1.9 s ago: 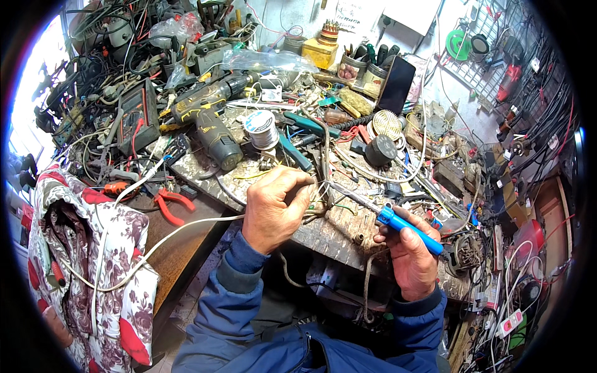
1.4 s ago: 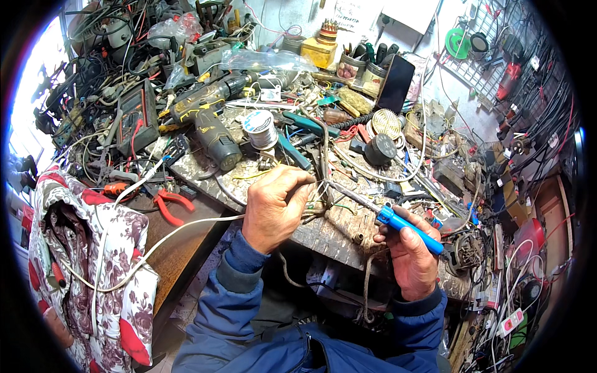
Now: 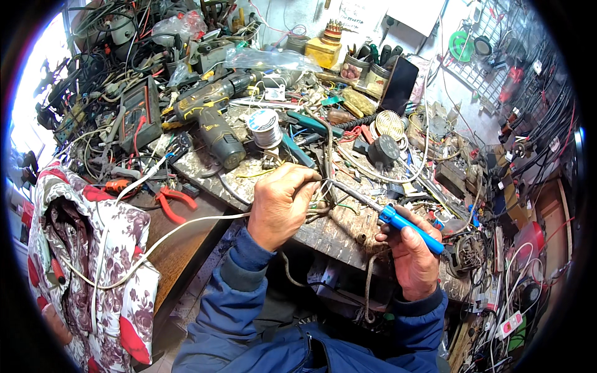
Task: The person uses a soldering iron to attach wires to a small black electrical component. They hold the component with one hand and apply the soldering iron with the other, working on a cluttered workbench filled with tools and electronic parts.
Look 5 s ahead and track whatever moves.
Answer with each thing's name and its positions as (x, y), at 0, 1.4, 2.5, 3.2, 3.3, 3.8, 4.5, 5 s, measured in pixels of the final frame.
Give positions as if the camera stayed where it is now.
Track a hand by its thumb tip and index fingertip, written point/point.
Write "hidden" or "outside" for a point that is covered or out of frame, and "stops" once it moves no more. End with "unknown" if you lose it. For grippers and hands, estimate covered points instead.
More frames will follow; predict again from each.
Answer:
left hand: (312, 183)/(315, 175) (313, 182)/(318, 176) (312, 181)/(316, 175) (296, 171)/(298, 162) (293, 168)/(295, 159) (303, 184)/(308, 177) stops
right hand: (406, 230)/(395, 208) (408, 229)/(396, 207) (406, 229)/(394, 207) (425, 207)/(402, 199) (424, 208)/(400, 199) (424, 213)/(403, 204) (418, 212)/(400, 203) (415, 211)/(397, 202)

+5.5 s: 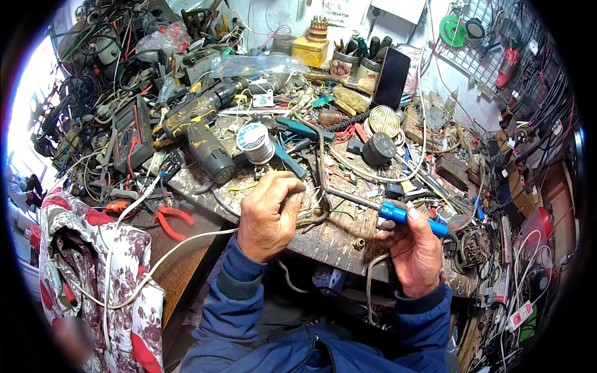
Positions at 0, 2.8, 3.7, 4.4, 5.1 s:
blue-handled soldering iron: (386, 210) hidden (422, 191) (427, 198) (439, 195)
spool of solder wire: (256, 143) (256, 143) (256, 143) (245, 137) (350, 148)
left hand: (299, 194)/(300, 187) (297, 189)/(296, 182) (292, 185)/(291, 179) (253, 147)/(238, 117) (331, 171)/(315, 153)

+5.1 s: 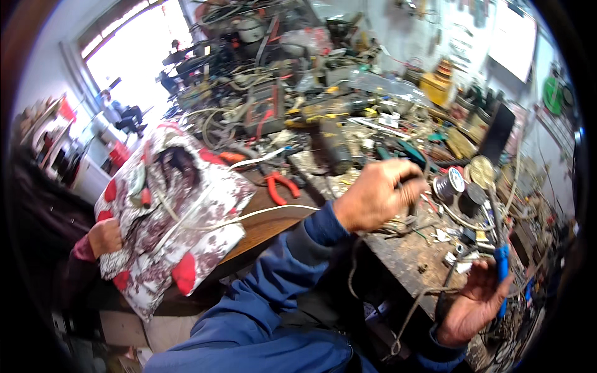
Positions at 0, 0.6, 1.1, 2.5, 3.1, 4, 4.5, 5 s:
blue-handled soldering iron: (501, 250) (501, 244) (496, 250) (443, 277) hidden hidden (567, 226) hidden
small black electrical component with white cord: (297, 145) (297, 145) (296, 143) (283, 219) (303, 232) (305, 232) (309, 223) (293, 199)
left hand: (424, 192)/(417, 174) (352, 182)/(350, 161) (294, 147)/(285, 137) (293, 218)/(306, 209) (297, 231)/(309, 222) (295, 224)/(307, 221) (302, 226)/(312, 210) (289, 203)/(298, 179)
right hand: (510, 282)/(499, 260) (514, 276)/(503, 256) (507, 279)/(503, 251) (418, 287)/(442, 266) unknown

